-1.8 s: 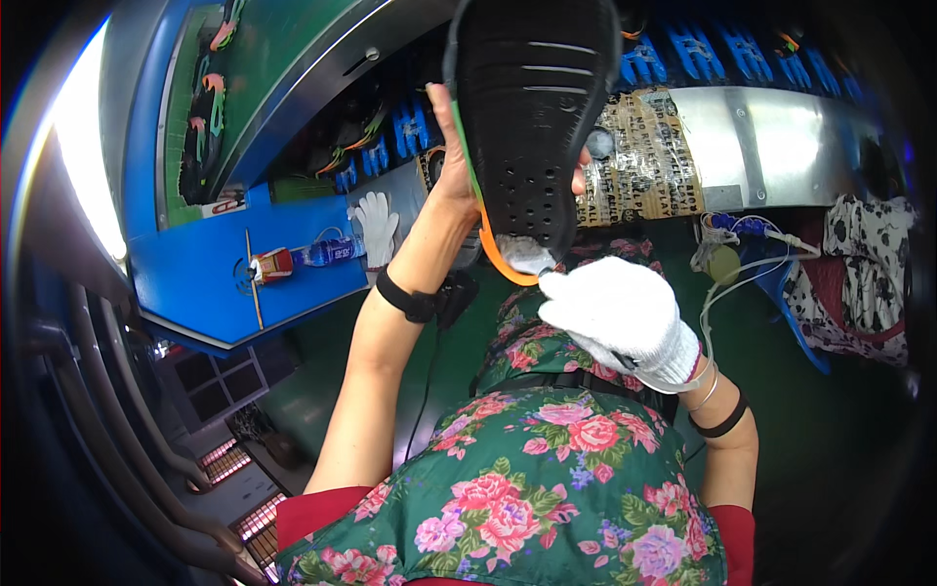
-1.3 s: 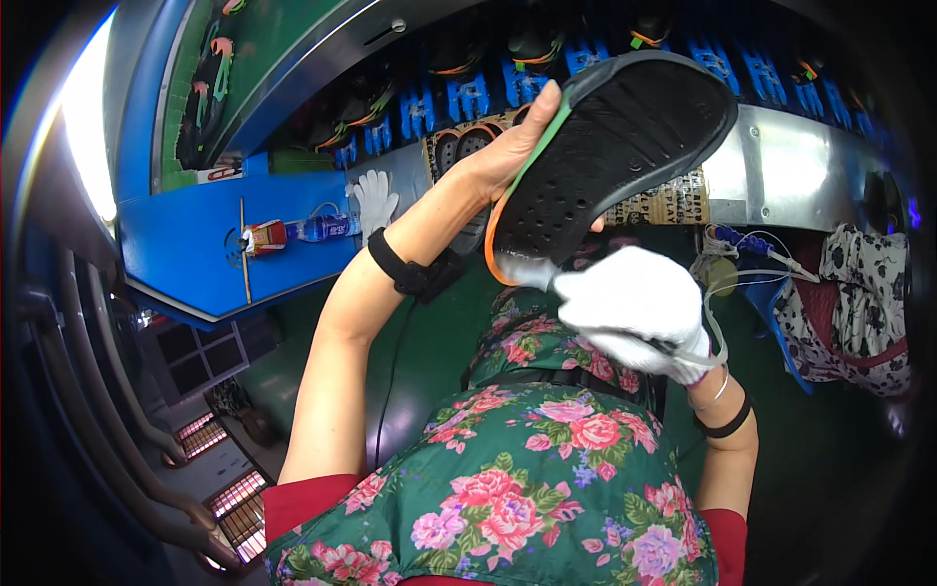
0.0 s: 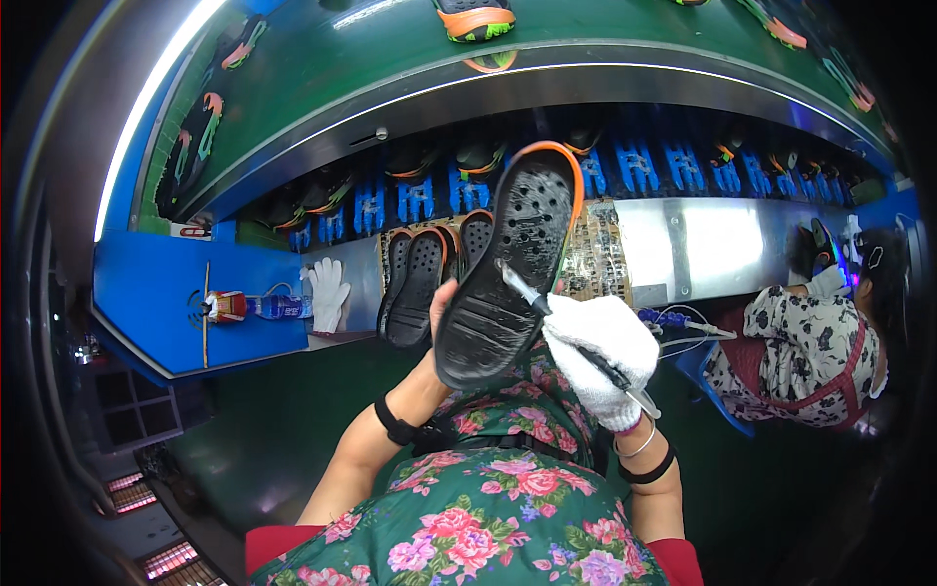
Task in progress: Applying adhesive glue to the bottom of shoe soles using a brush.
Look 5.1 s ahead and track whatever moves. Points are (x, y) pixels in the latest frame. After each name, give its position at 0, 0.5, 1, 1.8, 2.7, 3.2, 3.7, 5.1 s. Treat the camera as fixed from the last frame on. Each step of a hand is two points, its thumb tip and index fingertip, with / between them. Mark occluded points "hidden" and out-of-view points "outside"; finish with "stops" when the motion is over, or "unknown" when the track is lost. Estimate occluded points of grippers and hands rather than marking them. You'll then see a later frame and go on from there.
black shoe sole with orange and green trim: (509, 267) (541, 285) (509, 278) (480, 268) (472, 256) (472, 260) (517, 271) (121, 212)
glue brush with feed tube: (539, 302) (561, 243) (493, 299) (513, 295) (481, 349) (476, 368) (478, 399) (519, 305)
left hand: (444, 275)/(525, 262) (486, 287)/(546, 279) (471, 281)/(539, 285) (418, 249)/(521, 225) (404, 233)/(509, 221) (411, 231)/(514, 223) (469, 240)/(513, 250) (200, 191)/(239, 151)
right hand: (552, 338)/(553, 320) (561, 309)/(536, 280) (518, 345)/(510, 320) (519, 352)/(510, 332) (504, 375)/(499, 359) (502, 408)/(484, 394) (506, 427)/(485, 417) (535, 314)/(535, 296)

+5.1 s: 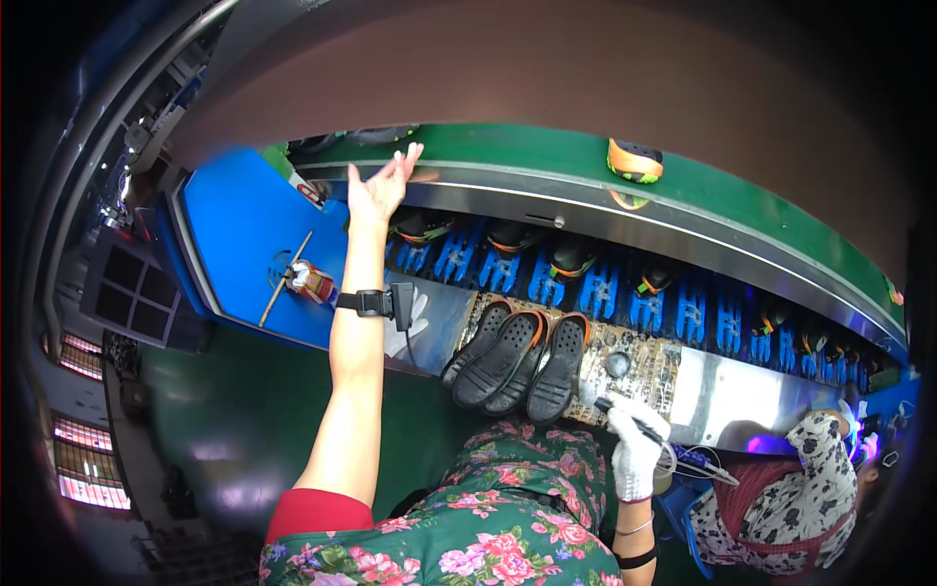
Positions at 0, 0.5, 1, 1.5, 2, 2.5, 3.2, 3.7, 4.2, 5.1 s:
glue brush with feed tube: (605, 406) (643, 409) (651, 430) (655, 440) (646, 429) (631, 410) (655, 394) (647, 371) (606, 355) (568, 374)
black shoe sole with orange and green trim: (635, 157) (635, 157) (635, 157) (635, 157) (635, 157) (635, 157) (545, 179) (559, 330) (579, 360) (574, 382)
left hand: (354, 159)/(408, 147) (443, 183)/(441, 195) outside outside (594, 574)/(586, 572) (590, 180)/(596, 166) (508, 214)/(501, 201) (546, 350)/(573, 346) (539, 316)/(600, 339) (521, 346)/(589, 377)
right hand: (615, 417)/(621, 403) (658, 421)/(661, 406) (667, 441)/(668, 427) (665, 451)/(671, 438) (657, 441)/(661, 433) (642, 423)/(644, 411) (669, 404)/(666, 391) (664, 381)/(663, 361) (605, 381)/(614, 376) (581, 407)/(586, 392)

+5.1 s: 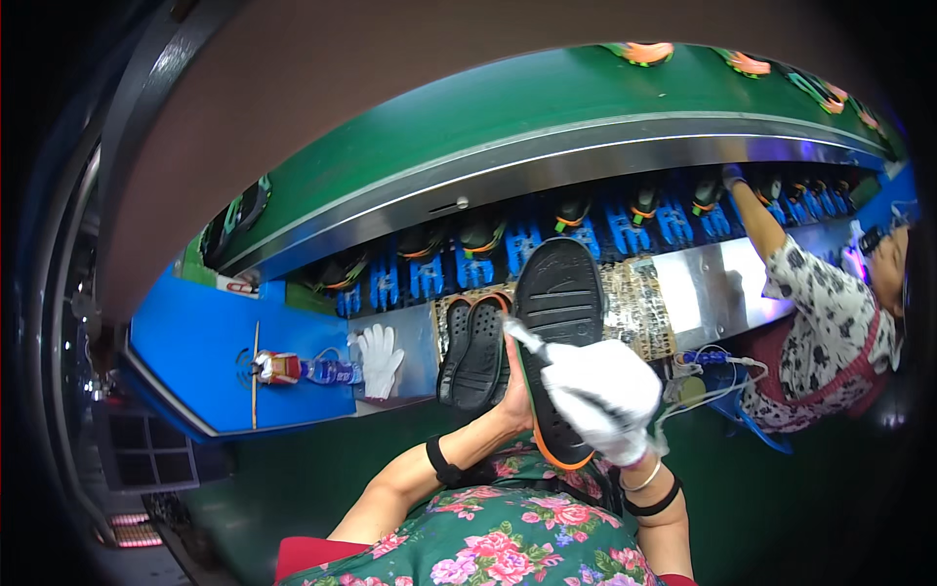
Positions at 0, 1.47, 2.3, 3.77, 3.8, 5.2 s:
glue brush with feed tube: (542, 352) (684, 380) (664, 377) (648, 369) (646, 369) (636, 372)
black shoe sole with orange and green trim: (561, 349) (640, 415) (635, 413) (625, 412) (623, 413) (608, 412)
black shoe sole with orange and green trim: (480, 352) (480, 352) (483, 342) (306, 167) stops
black shoe sole with orange and green trim: (455, 347) (455, 347) (455, 347) (467, 342) (466, 343) (391, 116)
left hand: (494, 338)/(572, 337) (603, 369)/(651, 387) (490, 394)/(473, 340) (475, 379)/(437, 352) (478, 383)/(440, 353) (415, 158)/(338, 142)
right hand: (571, 376)/(568, 361) (695, 397)/(693, 375) (678, 386)/(672, 369) (667, 376)/(656, 360) (665, 376)/(653, 358) (654, 378)/(643, 359)

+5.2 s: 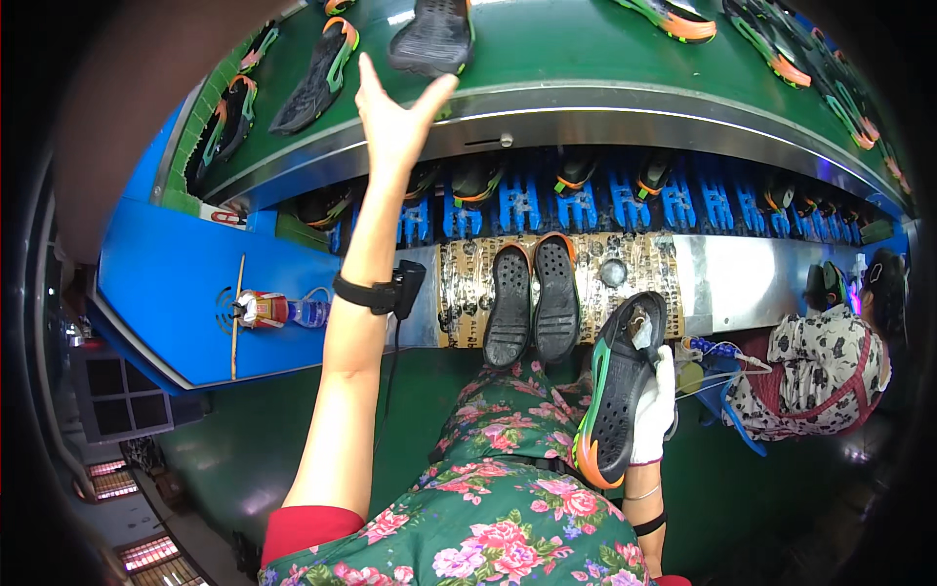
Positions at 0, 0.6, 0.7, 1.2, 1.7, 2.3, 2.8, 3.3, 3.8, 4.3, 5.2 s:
glue brush with feed tube: (650, 352) (667, 349) (671, 347) (692, 354) (698, 349) (660, 314) (631, 300) (636, 296) (619, 311) (588, 327) (592, 343)
black shoe sole with orange and green trim: (618, 390) (636, 387) (638, 388) (658, 390) (667, 389) (626, 359) (586, 342) (605, 332) (582, 314) (575, 306) (562, 269)
black shoe sole with orange and green trim: (508, 305) (508, 305) (508, 305) (504, 297) (487, 305) (469, 301) (469, 301) (469, 301) (469, 301) (469, 301) hidden
black shoe sole with orange and green trim: (555, 297) (555, 297) (555, 297) (553, 297) (534, 291) (519, 299) (519, 299) (519, 299) hidden hidden hidden
left hand: (453, 83)/(360, 57) (429, 67)/(344, 37) (415, 81)/(334, 57) (570, 312)/(544, 254) (557, 307)/(534, 255) (577, 294)/(622, 305) (531, 275)/(613, 290) (534, 278)/(627, 298) (520, 271)/(607, 278) (515, 260)/(617, 285) (491, 232)/(601, 244)
right hand: (669, 361)/(658, 340) (684, 356)/(670, 336) (688, 359)/(677, 339) (708, 364)/(698, 341) (714, 359)/(702, 337) (680, 331)/(674, 309) (639, 335)/(651, 311) (626, 353)/(633, 324) (623, 360)/(629, 332) (596, 377)/(596, 346) (589, 393)/(593, 370)

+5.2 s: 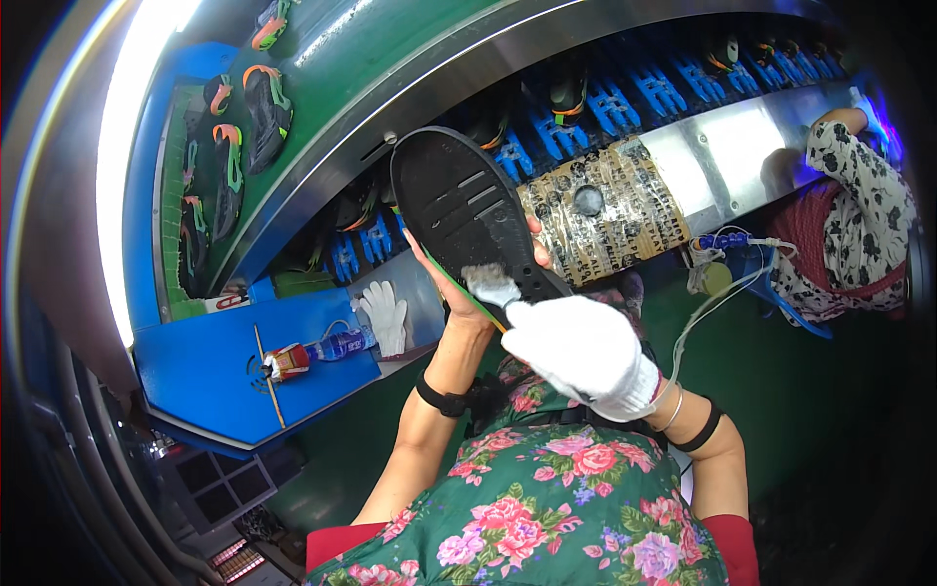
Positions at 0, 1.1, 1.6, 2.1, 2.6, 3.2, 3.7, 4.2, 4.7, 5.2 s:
glue brush with feed tube: (514, 303) (519, 324) (535, 312) (540, 297) (545, 284) (559, 300) (562, 310) (565, 306) (570, 299) (546, 334)
black shoe sole with orange and green trim: (476, 237) (442, 226) (431, 213) (434, 204) (453, 194) (444, 193) (445, 185) (462, 177) (474, 182) (531, 196)
left hand: (398, 235)/(503, 196) (362, 228)/(456, 160) (352, 222)/(450, 155) (348, 211)/(456, 142) (367, 202)/(474, 136) (360, 196)/(476, 139) (358, 193)/(490, 138) (361, 188)/(486, 120) (368, 174)/(509, 125) (419, 137)/(568, 140)
right hand: (536, 353)/(516, 333) (550, 350)/(540, 330) (556, 344)/(551, 328) (562, 336)/(554, 316) (566, 319)/(564, 299) (578, 331)/(576, 315) (580, 345)/(578, 324) (580, 341)/(581, 333) (589, 332)/(586, 317) (571, 376)/(559, 360)

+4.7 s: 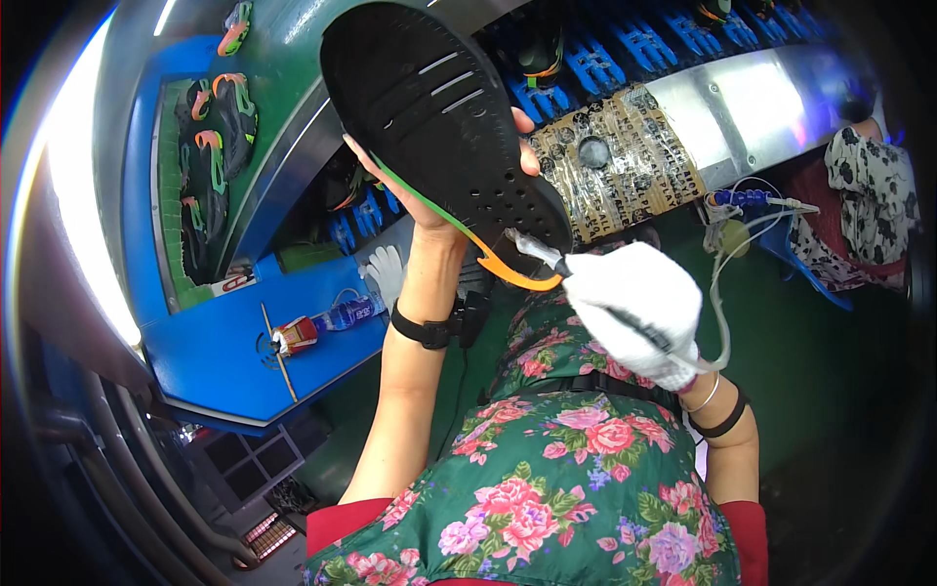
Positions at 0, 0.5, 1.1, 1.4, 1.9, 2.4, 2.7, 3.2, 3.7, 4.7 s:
glue brush with feed tube: (561, 265) (538, 302) (530, 295) (542, 295) (564, 241) (569, 221) (555, 170) (538, 159) (523, 202) (517, 261)
black shoe sole with orange and green trim: (447, 144) (514, 153) (557, 175) (534, 185) (553, 231) (536, 192) (543, 192) (550, 196) (519, 173) (455, 151)
left hand: (335, 148)/(481, 79) (386, 102)/(553, 90) (493, 91)/(586, 139) (442, 117)/(562, 131) (516, 230)/(539, 218) (463, 213)/(565, 174) (492, 198)/(573, 173) (500, 210)/(564, 192) (469, 191)/(563, 168) (428, 166)/(510, 102)
right hand: (583, 301)/(577, 286) (565, 348)/(550, 331) (562, 327)/(535, 321) (571, 297)/(563, 278) (580, 275)/(569, 260) (594, 271)/(584, 244) (584, 229)/(562, 202) (570, 234)/(544, 191) (553, 271)/(530, 235) (548, 306)/(532, 289)

